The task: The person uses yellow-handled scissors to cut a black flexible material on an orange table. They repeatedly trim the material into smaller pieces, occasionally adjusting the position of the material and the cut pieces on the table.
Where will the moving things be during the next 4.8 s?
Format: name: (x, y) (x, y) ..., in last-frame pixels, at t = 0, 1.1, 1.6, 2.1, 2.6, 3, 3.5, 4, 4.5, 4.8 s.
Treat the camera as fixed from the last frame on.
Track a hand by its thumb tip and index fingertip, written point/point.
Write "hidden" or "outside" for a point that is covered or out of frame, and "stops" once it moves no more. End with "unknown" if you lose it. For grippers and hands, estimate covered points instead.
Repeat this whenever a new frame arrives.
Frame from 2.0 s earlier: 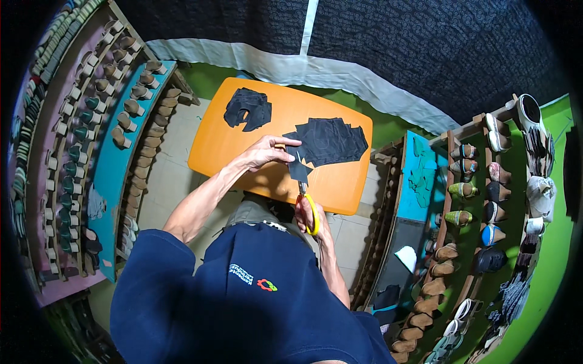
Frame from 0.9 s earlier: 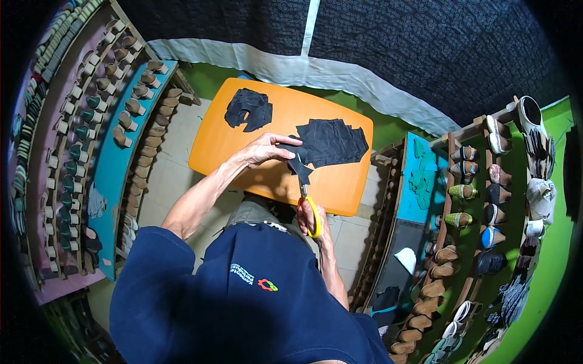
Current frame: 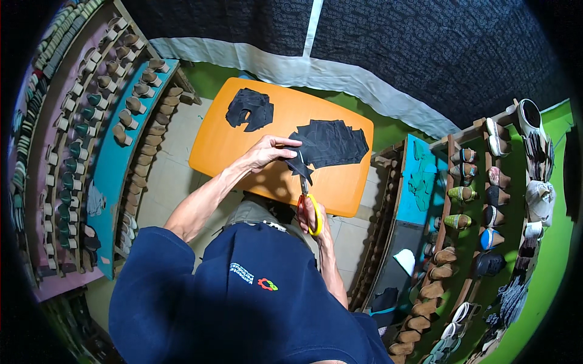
left hand: (294, 157)/(301, 145) (293, 160)/(300, 145) (294, 158)/(298, 143) (296, 161)/(299, 143) (295, 160)/(298, 142) (296, 163)/(299, 144) (295, 162)/(297, 143) (296, 167)/(298, 145) (297, 171)/(299, 147) (299, 175)/(301, 151)
right hand: (306, 197)/(302, 212) (306, 196)/(299, 211) (303, 197)/(299, 212) (304, 193)/(298, 209) (299, 195)/(299, 211) (298, 193)/(297, 207) (295, 194)/(298, 209) stops

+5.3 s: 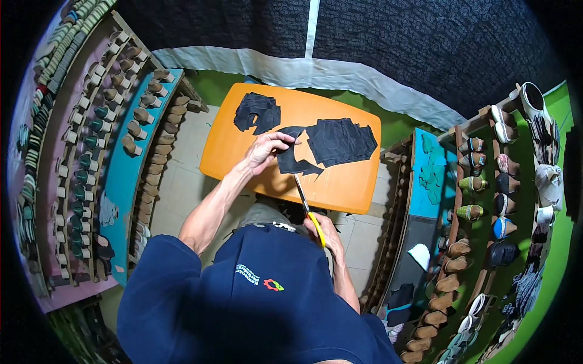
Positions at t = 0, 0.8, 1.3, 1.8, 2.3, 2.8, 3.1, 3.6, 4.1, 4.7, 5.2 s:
yellow-handled scissors: (308, 211) (311, 196) (316, 194) (321, 191) (316, 187) (320, 184) (318, 181) stops
curved black material piece: (288, 153) (287, 160) (312, 157) (289, 148) (308, 139) (299, 135) (297, 134) (296, 132) (294, 127) (294, 131) (295, 136)
left hand: (285, 147)/(292, 141) (288, 149)/(288, 140) (301, 164)/(303, 153) (309, 150)/(307, 143) (298, 143)/(297, 131) (315, 148)/(306, 129) (314, 150)/(305, 130) (312, 148)/(303, 127) (306, 146)/(302, 124) (307, 148)/(304, 128) (310, 153)/(305, 133)
right hand: (303, 222)/(309, 227) (305, 203)/(305, 216) (308, 198)/(310, 211) (307, 196)/(318, 208) (302, 196)/(312, 204) (312, 188)/(313, 202) (312, 184)/(309, 197) (313, 183)/(311, 198) (313, 184)/(317, 202) (314, 185)/(309, 198) (314, 180)/(311, 195)

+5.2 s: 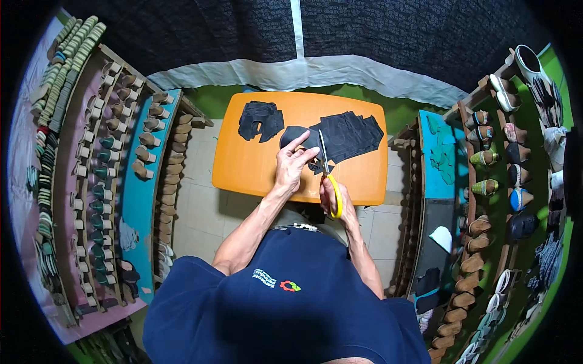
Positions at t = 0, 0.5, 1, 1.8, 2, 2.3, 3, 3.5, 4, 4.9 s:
yellow-handled scissors: (328, 175) (329, 174) (338, 179) (324, 195) (324, 193) (325, 192) (327, 189) (328, 187) (330, 183) (330, 181)
curved black material piece: (299, 138) (304, 140) (306, 145) (301, 157) (302, 158) (303, 156) (308, 153) (309, 156) (314, 159) (318, 162)
left hand: (316, 152)/(309, 134) (320, 151)/(311, 134) (315, 152)/(312, 136) (307, 162)/(313, 145) (308, 165)/(315, 145) (309, 165)/(315, 144) (313, 156)/(313, 138) (313, 156)/(314, 138) (317, 159)/(317, 140) (322, 161)/(320, 141)
right hand: (324, 179)/(324, 194) (322, 178)/(323, 194) (330, 183)/(331, 200) (316, 206)/(324, 214) (316, 205)/(326, 213) (316, 204)/(326, 211) (317, 201)/(326, 210) (318, 197)/(327, 207) (319, 192)/(325, 201) (320, 188)/(327, 198)

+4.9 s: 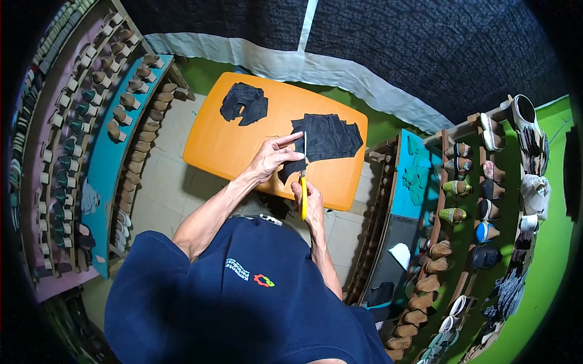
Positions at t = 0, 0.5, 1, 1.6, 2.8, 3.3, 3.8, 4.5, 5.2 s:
yellow-handled scissors: (303, 177) (303, 177) (305, 176) (303, 176) (304, 178) (300, 183) (294, 202) (301, 214) (319, 224)
curved black material piece: (295, 157) (290, 151) (294, 153) (295, 154) (293, 154) (286, 157) (232, 139) (248, 104) (248, 104)
left hand: (300, 156)/(302, 136) (295, 148)/(296, 132) (300, 150)/(300, 135) (300, 150)/(299, 133) (300, 151)/(300, 136) (293, 156)/(292, 142) (239, 136)/(235, 119) (292, 163)/(289, 144) (302, 154)/(299, 144)
right hand: (292, 183)/(297, 194) (292, 182)/(294, 194) (293, 180)/(294, 189) (292, 179)/(298, 193) (293, 182)/(296, 196) (291, 187)/(296, 203) (285, 206)/(297, 223) (293, 214)/(298, 232) (312, 223)/(310, 240)

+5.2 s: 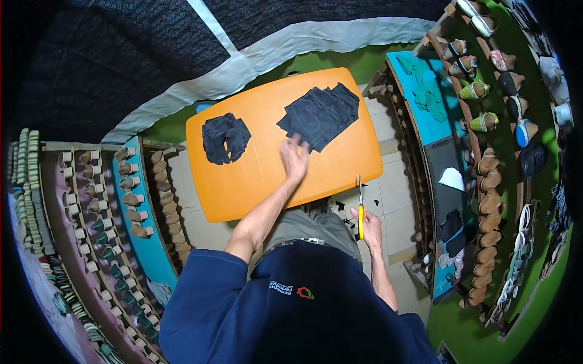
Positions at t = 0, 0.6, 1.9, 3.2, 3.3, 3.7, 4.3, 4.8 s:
yellow-handled scissors: (361, 206) (358, 207) (318, 193) (320, 193) (320, 192) (319, 192) stops
rectangular black material sheet: (316, 117) (314, 120) (283, 167) (296, 168) stops
left hand: (306, 148)/(297, 140) (294, 131)/(283, 119) (280, 188)/(272, 179) (310, 177)/(300, 169) (310, 177)/(300, 169) (309, 177)/(300, 169) (312, 180)/(303, 171) (311, 182)/(302, 173)
right hand: (353, 210)/(361, 224) (350, 213)/(359, 226) (316, 196)/(323, 212) (316, 192)/(317, 210) (316, 192)/(317, 210) (315, 193)/(320, 211) (315, 189)/(320, 205) (316, 190)/(323, 206)

